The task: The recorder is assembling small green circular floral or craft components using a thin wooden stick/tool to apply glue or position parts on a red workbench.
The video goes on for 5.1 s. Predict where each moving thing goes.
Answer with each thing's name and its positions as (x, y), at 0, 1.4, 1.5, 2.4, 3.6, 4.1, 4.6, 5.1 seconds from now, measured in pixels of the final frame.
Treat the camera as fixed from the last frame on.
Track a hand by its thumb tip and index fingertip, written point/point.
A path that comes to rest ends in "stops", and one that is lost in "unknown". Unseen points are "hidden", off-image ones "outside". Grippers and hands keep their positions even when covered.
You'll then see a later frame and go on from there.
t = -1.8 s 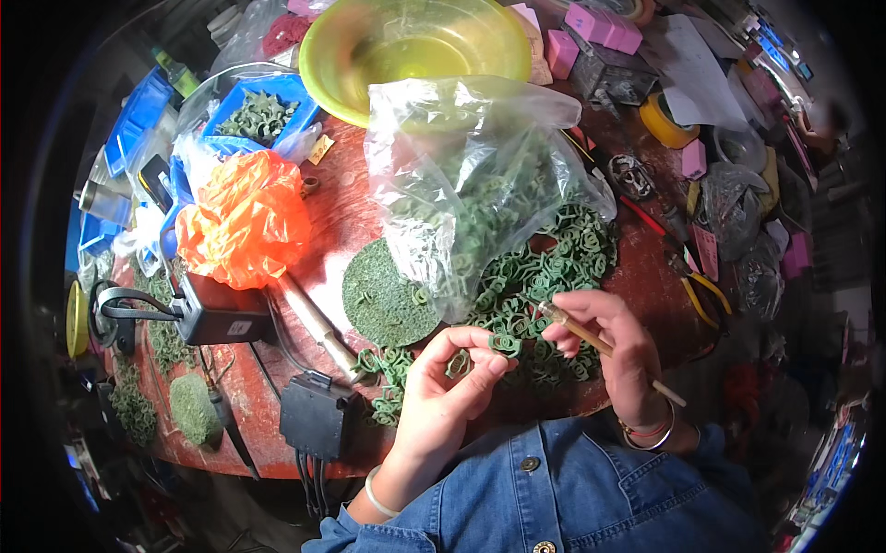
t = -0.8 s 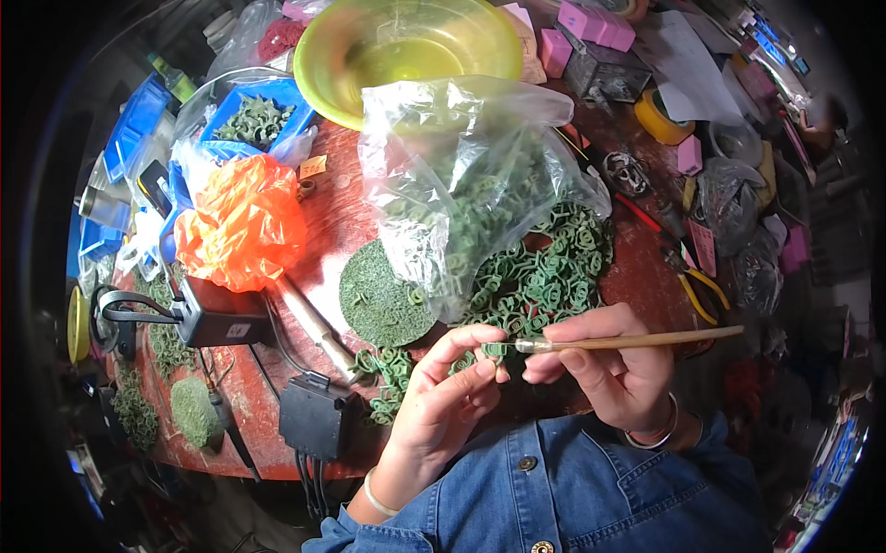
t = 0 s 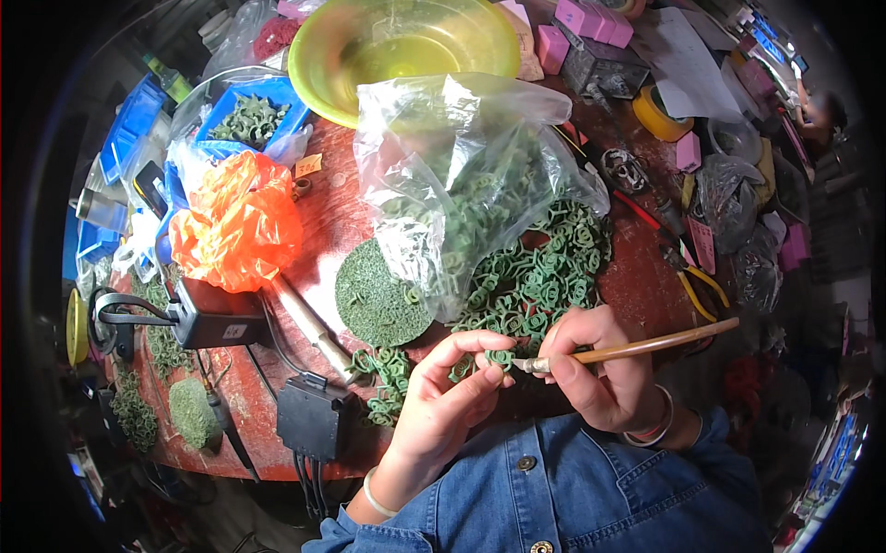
wooden-handled craft knife: (626, 350) (569, 310) (566, 294) (621, 340) (628, 366) (594, 303) (564, 312) (569, 347)
right hand: (549, 366)/(554, 352) (557, 300)/(562, 281) (553, 306)/(555, 284) (603, 332)/(558, 310) (579, 371)/(562, 365) (561, 291)/(566, 273) (544, 307)/(541, 294) (530, 361)/(533, 350)

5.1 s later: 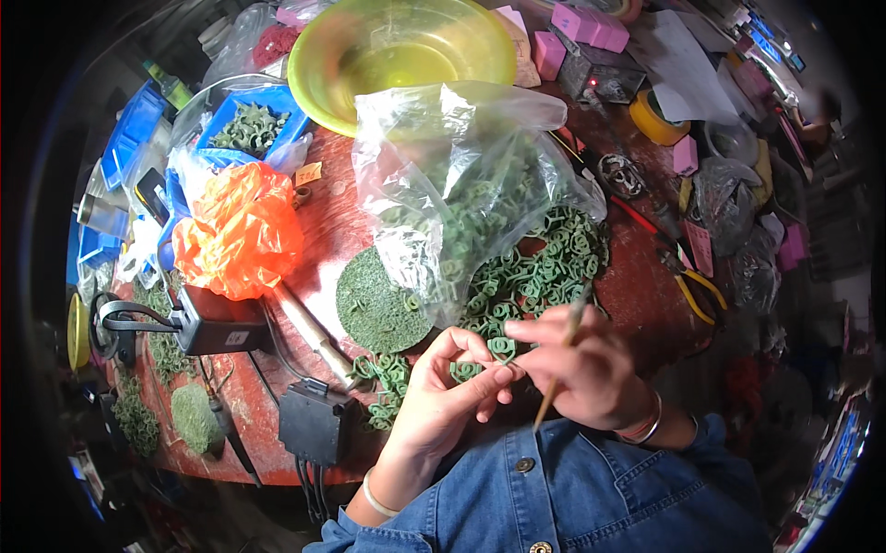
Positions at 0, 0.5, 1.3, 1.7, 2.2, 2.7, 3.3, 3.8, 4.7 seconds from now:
wooden-handled craft knife: (565, 353) (605, 367) (615, 341) (568, 266) (568, 315) (568, 336) (574, 338) (591, 339) (587, 343)
small green ring: hidden hidden hidden hidden (526, 311) (522, 337) (526, 346) (516, 347) (482, 346)
small bunch of green rings: (465, 371) (465, 372) (464, 373) (474, 361) (469, 350) (467, 355) (485, 362) (481, 361) (465, 371)
left hand: (501, 370)/(484, 354) (506, 374)/(495, 326) (508, 375)/(501, 337) (499, 358)/(495, 342) (495, 346)/(492, 329) (493, 343)/(490, 341) (517, 367)/(512, 340) (518, 364)/(517, 330) (458, 326)/(491, 336)
right hand: (527, 367)/(529, 356) (559, 369)/(543, 358) (569, 346)/(555, 349) (556, 282)/(559, 254) (540, 325)/(550, 302) (538, 348)/(542, 326) (541, 336)/(547, 321) (553, 325)/(563, 316) (544, 325)/(555, 312)

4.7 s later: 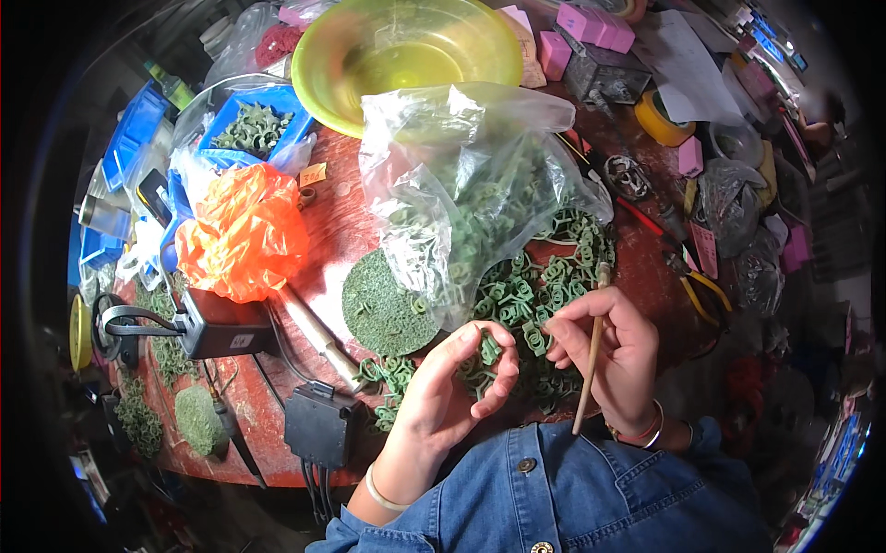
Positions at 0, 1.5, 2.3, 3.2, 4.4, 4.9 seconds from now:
wooden-handled craft knife: (595, 346) (630, 342) (583, 312) (582, 340) (623, 351) (563, 299)
left hand: (467, 328)/(500, 339) (478, 344)/(495, 320) (476, 345)/(472, 358) (521, 364)/(501, 349) (524, 371)/(518, 326) (520, 369)/(512, 329)
right hand: (553, 328)/(563, 314) (617, 341)/(577, 340) (553, 297)/(558, 281) (539, 344)/(542, 318) (580, 358)/(565, 349) (551, 300)/(550, 271)

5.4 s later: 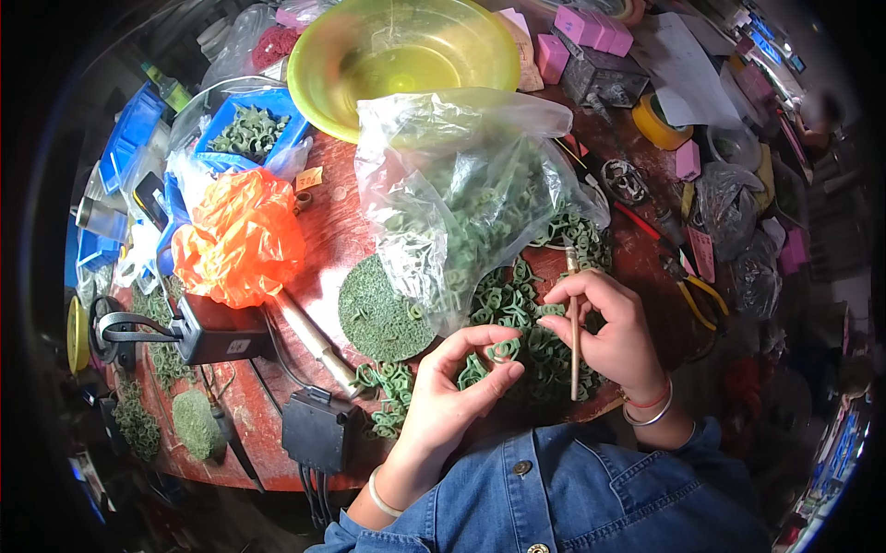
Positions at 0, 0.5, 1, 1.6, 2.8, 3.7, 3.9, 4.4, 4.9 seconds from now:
wooden-handled craft knife: (574, 318) (567, 342) (569, 343) (591, 364) (575, 414) (575, 414) (572, 419) (568, 415) (555, 426)
small green ring: (551, 310) (522, 350) (512, 354) (514, 350) (494, 344) (492, 342) stops
left hand: (515, 372)/(507, 335) (508, 359)/(505, 347) (489, 346)/(496, 347) (514, 372)/(505, 329) (504, 362)/(493, 327) (501, 360)/(490, 327) (501, 359)/(489, 327) (500, 358)/(488, 326) (496, 353)/(481, 323)
right hand: (548, 319)/(556, 300) (529, 355)/(531, 329) (529, 351)/(532, 335) (568, 372)/(547, 338) (533, 407)/(528, 381) (530, 406)/(526, 385) (527, 412)/(523, 389) (528, 404)/(524, 380) (517, 417)/(510, 395)

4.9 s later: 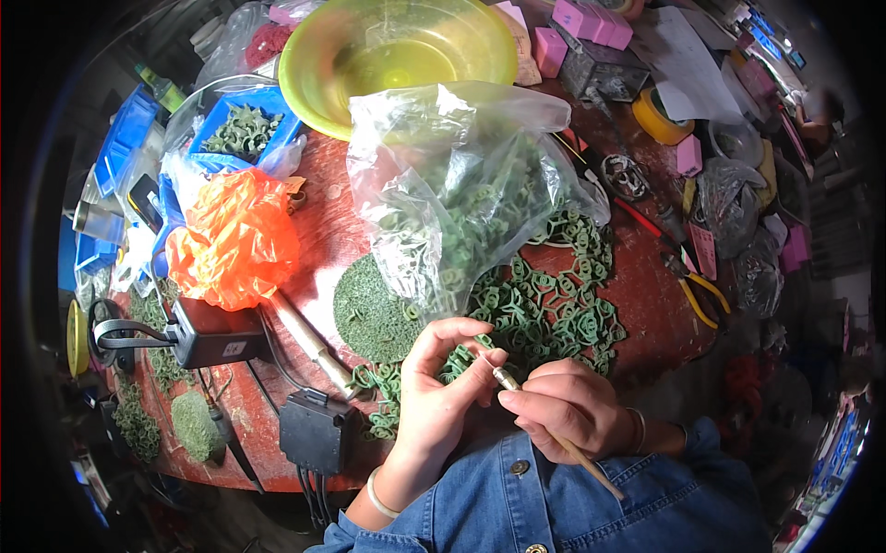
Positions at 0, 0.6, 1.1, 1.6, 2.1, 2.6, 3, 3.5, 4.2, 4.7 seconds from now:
wooden-handled craft knife: (554, 429) (563, 423) (579, 304) (567, 349) (600, 363) (638, 356) (630, 347) (633, 350) (631, 348) (633, 332)
small bunch of green rings: (455, 364) (454, 364) (466, 366) (478, 368) (468, 363) stops
left hand: (494, 354)/(478, 324) (494, 357)/(478, 316) (482, 358)/(478, 364) (507, 363)/(508, 357) (501, 361)/(496, 342) (501, 367)/(501, 325) (502, 376)/(505, 334) (500, 376)/(504, 338) (503, 375)/(507, 341) (494, 370)/(497, 335)
right hand: (515, 419)/(508, 398) (524, 419)/(519, 397) (560, 307)/(571, 289) (542, 356)/(538, 340) (559, 368)/(569, 364) (584, 361)/(576, 344) (574, 357)/(564, 345) (575, 360)/(564, 349) (574, 363)/(563, 351) (605, 334)/(578, 333)

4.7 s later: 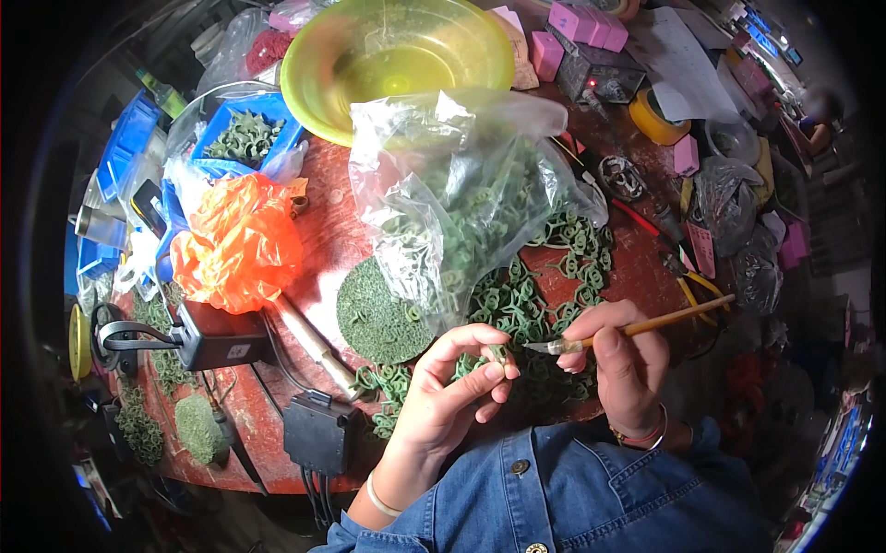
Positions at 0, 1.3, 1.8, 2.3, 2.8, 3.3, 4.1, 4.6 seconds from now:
wooden-handled craft knife: (630, 329) (574, 367) (613, 356) (619, 345) (632, 346) (623, 364) (547, 309) (553, 349)
left hand: (494, 369)/(497, 334) (507, 367)/(499, 350) (510, 371)/(500, 340) (511, 372)/(502, 329) (514, 372)/(506, 337) (518, 373)/(510, 338) (494, 365)/(480, 359) (515, 378)/(499, 364)
right hand: (603, 331)/(576, 330) (524, 370)/(530, 344) (625, 336)/(559, 321) (562, 357)/(558, 338) (565, 363)/(565, 350) (545, 371)/(551, 361) (535, 309)/(534, 286) (518, 368)/(520, 332)

